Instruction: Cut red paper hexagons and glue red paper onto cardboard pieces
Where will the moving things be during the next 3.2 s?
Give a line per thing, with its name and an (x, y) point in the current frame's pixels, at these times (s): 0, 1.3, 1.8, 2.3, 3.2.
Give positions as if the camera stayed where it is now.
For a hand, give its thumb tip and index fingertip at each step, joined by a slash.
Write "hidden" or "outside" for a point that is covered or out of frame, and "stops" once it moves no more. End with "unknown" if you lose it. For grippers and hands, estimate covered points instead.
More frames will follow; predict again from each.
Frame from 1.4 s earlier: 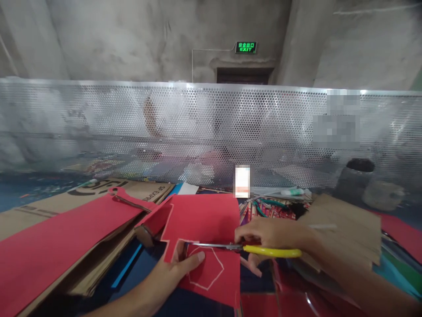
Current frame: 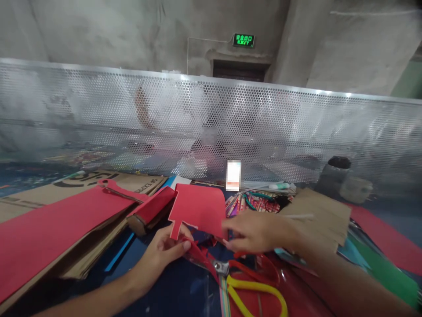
scissors with yellow and red handles: (236, 277) (236, 277) (236, 277) (236, 277) (242, 253)
large red paper sheet with notched edge: (199, 210) (260, 222) (315, 234) (286, 209) (276, 212)
small red paper piece with hexagon outline: (197, 254) (197, 258) (196, 242) (198, 229) (185, 220)
left hand: (192, 241)/(189, 246) (193, 241)/(190, 245) (191, 228)/(191, 225) (194, 233)/(190, 218) (189, 222)/(185, 219)
right hand: (229, 250)/(227, 241) (273, 194)/(267, 185) (292, 195)/(294, 193) (276, 200)/(273, 197) (258, 270)/(237, 255)

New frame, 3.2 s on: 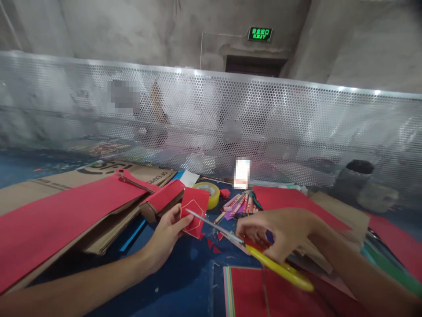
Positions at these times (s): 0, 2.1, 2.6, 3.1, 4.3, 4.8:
scissors with yellow and red handles: (249, 248) (242, 241) (237, 229) (240, 241) (236, 245) (236, 244)
small red paper piece with hexagon outline: (194, 212) (194, 222) (192, 219) (190, 218) (191, 224) (192, 224)
left hand: (198, 214)/(194, 211) (202, 218)/(201, 227) (200, 216)/(197, 226) (197, 214)/(192, 227) (201, 218)/(197, 235) (201, 218)/(198, 231)
right hand: (265, 267)/(244, 250) (237, 251)/(236, 250) (238, 222)/(231, 238) (235, 249)/(233, 253) (230, 266)/(230, 258) (228, 251)/(230, 255)

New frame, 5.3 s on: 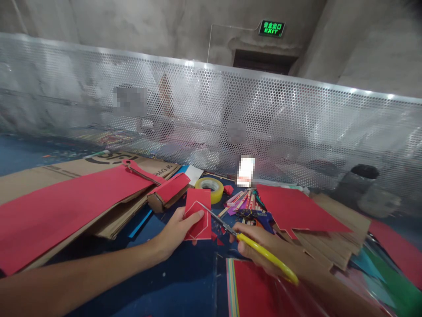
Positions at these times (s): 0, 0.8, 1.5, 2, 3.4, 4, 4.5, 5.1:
small red paper piece with hexagon outline: (198, 216) (198, 216) (199, 217) (200, 216) (202, 240) (202, 241) (207, 256) (206, 260)
small red paper offcut: hidden hidden hidden hidden (219, 199) (217, 210) (215, 220) (217, 223)
left hand: (207, 211)/(203, 224) (206, 211)/(201, 226) (208, 213)/(203, 229) (203, 208)/(201, 222) (214, 225)/(213, 220) (212, 230)/(205, 225) (220, 246)/(216, 250) (215, 223)/(215, 234)

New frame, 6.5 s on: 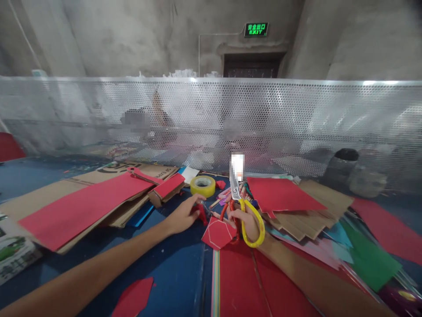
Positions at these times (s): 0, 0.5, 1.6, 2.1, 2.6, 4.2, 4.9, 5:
scissors with yellow and red handles: (240, 206) (239, 206) (232, 201) (230, 210) (232, 207) (231, 211) (237, 199) (236, 194)
small red paper piece with hexagon outline: (219, 233) (220, 235) (192, 195) (187, 195) (191, 193) (193, 198) (206, 212) (208, 215)
small red paper offcut: (200, 211) hidden (192, 216) stops
left hand: (198, 213)/(205, 202) (201, 220)/(209, 215) (194, 195)/(191, 196) (190, 191)/(190, 196) (193, 194)/(191, 198) (197, 197)/(192, 207) (206, 211)/(202, 217) (210, 215)/(208, 218)
right hand: (230, 213)/(229, 203) (228, 212)/(229, 206) (227, 199)/(227, 206) (223, 214)/(228, 218) (226, 206)/(232, 221) (223, 209)/(238, 226) (223, 211)/(226, 199) (222, 208)/(227, 195)

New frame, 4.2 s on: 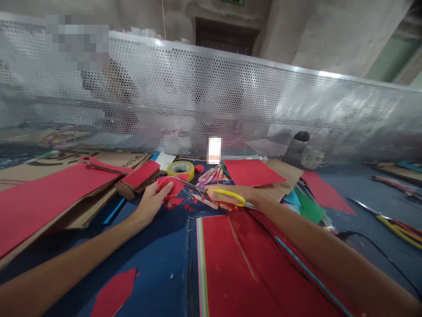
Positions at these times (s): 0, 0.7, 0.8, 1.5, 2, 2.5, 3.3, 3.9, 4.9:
scissors with yellow and red handles: (212, 193) (217, 181) (216, 177) (231, 161) (227, 163) (253, 143) (242, 175) (237, 184) (222, 195)
small red paper piece with hexagon outline: (171, 186) (186, 197) (189, 200) (206, 173) (201, 179) (224, 156) (214, 178) (208, 190) (192, 212)
thin blue strip: (310, 273) (310, 273) (310, 273) (310, 273) (344, 299) (318, 280) (196, 167) (191, 167) hidden
left hand: (176, 183)/(170, 195) (186, 197)/(182, 202) (191, 199)/(189, 203) (275, 272)/(280, 267) (297, 251)/(298, 255) (251, 229)/(251, 231) (201, 177)/(200, 179) (195, 177)/(192, 177) (182, 188)/(192, 198)
right hand: (204, 193)/(219, 206) (204, 194)/(207, 183) (204, 191)/(207, 179) (216, 165)/(215, 164) (213, 171)/(215, 159) (238, 151)/(240, 143) (225, 179)/(229, 171) (221, 189)/(225, 183) (207, 199)/(210, 191)

